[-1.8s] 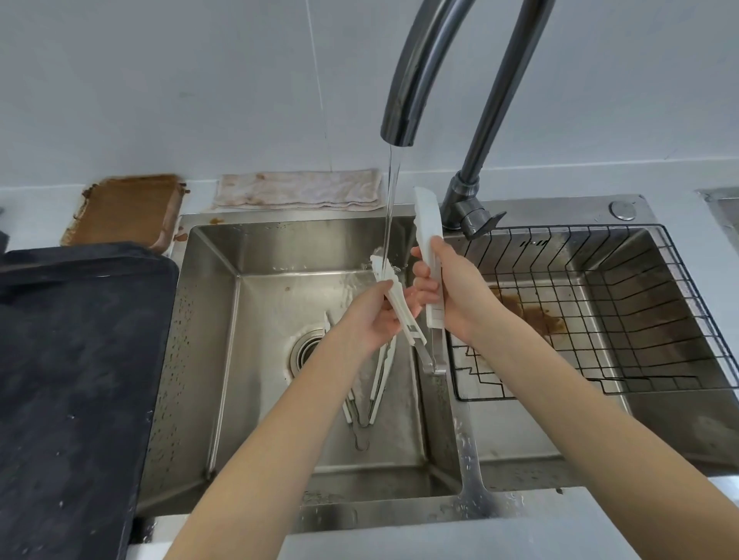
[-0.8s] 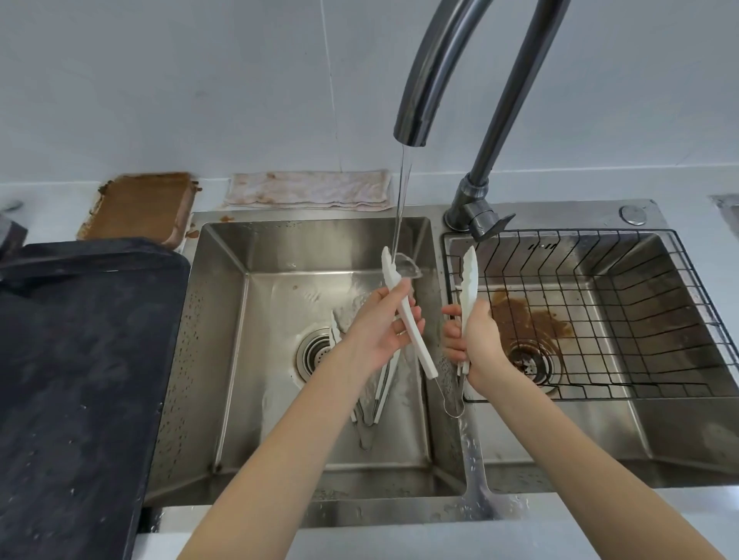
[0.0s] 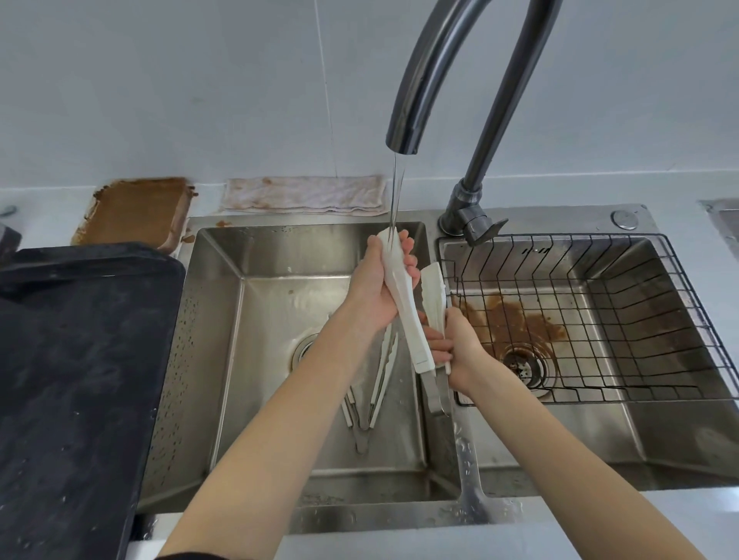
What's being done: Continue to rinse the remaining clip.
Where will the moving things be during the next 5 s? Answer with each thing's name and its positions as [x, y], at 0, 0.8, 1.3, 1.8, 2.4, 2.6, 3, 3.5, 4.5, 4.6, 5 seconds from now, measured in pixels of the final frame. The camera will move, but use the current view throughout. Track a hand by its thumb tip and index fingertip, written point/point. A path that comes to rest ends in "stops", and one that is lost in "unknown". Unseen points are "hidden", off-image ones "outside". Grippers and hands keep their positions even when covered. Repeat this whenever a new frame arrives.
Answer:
white tongs: [420, 323] [382, 319] [404, 309] [426, 298] [368, 364] [361, 377] [357, 402] [362, 407] [363, 411] [363, 410] [357, 395]
two nested white tongs: [363, 381] [363, 381] [363, 381] [363, 381] [363, 381] [363, 381] [363, 381] [363, 381] [366, 373] [366, 372] [359, 353]
left hand: [380, 232]/[412, 235] [314, 278]/[348, 288] [385, 282]/[386, 265] [407, 276]/[409, 261] [347, 350]/[342, 320] [338, 367]/[334, 341] [334, 381]/[327, 361] [335, 386]/[330, 371] [354, 381]/[326, 364] [357, 382]/[327, 366] [349, 366]/[335, 356]
right hand: [434, 308]/[423, 317] [373, 225]/[378, 243] [416, 216]/[387, 235] [446, 239]/[435, 235] [393, 304]/[397, 310] [387, 336]/[394, 329] [384, 364]/[398, 350] [391, 368]/[407, 353] [371, 378]/[407, 367] [370, 379]/[406, 368] [365, 361]/[402, 349]

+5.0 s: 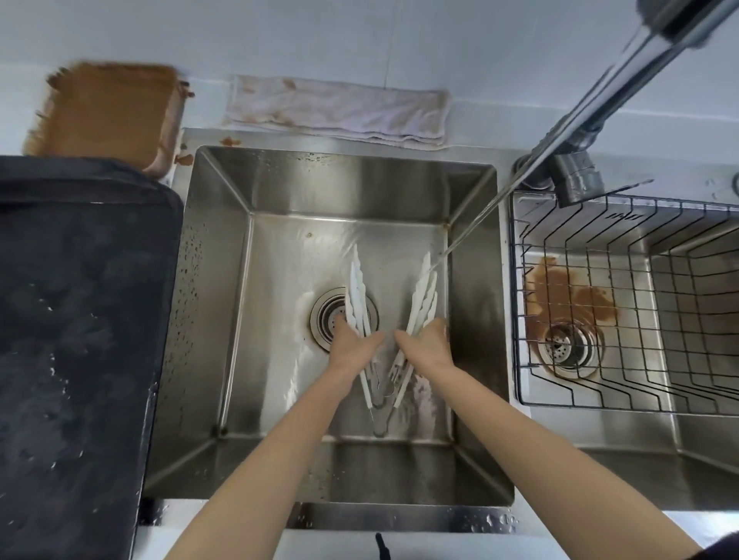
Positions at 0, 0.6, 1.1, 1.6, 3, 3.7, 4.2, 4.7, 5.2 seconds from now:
white tongs: [386, 365] [409, 319] [406, 310] [408, 313] [508, 313] [487, 335] [456, 314] [446, 305] [439, 305]
two nested white tongs: [388, 316] [404, 259] [407, 256] [411, 262] [505, 284] [489, 297] [457, 269] [446, 259] [436, 256]
dark metal faucet handle: [605, 191] [605, 191] [605, 191] [605, 191] [605, 191] [605, 191] [605, 191] [609, 187] [607, 166]
left hand: [380, 333]/[362, 318] [390, 253]/[391, 268] [386, 233]/[388, 242] [394, 243]/[396, 241] [527, 187]/[519, 162] [480, 236]/[471, 212] [435, 234]/[438, 226] [426, 223]/[426, 218] [414, 220]/[412, 220]
right hand: [398, 329]/[439, 316] [426, 257]/[443, 251] [448, 172]/[445, 165] [470, 175]/[460, 162] [575, 232]/[592, 235] [547, 224]/[551, 230] [542, 191]/[513, 198] [625, 192]/[628, 170] [620, 150]/[599, 153]

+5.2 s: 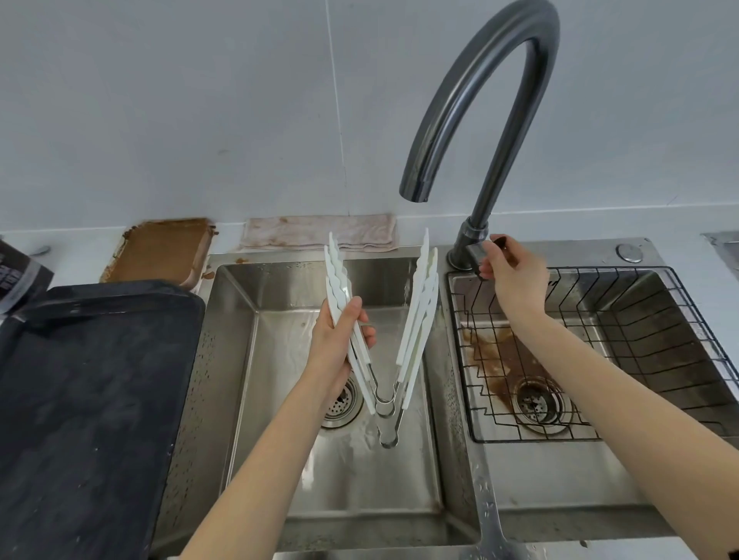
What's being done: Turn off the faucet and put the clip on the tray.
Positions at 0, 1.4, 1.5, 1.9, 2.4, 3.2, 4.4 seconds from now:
white tongs: [386, 356] [317, 415] [293, 416] [130, 429] [116, 432] [99, 440] [105, 424]
two nested white tongs: [382, 321] [317, 366] [293, 364] [136, 379] [122, 392] [108, 400] [110, 388]
left hand: [360, 296]/[359, 296] [295, 351]/[290, 347] [263, 344]/[259, 343] [102, 351]/[111, 350] [103, 370]/[110, 368] [101, 383]/[47, 362] [103, 353]/[67, 316]
right hand: [489, 240]/[482, 242] [330, 375]/[334, 385] [304, 368]/[312, 374] [146, 380]/[165, 385] [139, 396]/[161, 399] [127, 396]/[161, 344] [147, 365]/[161, 305]

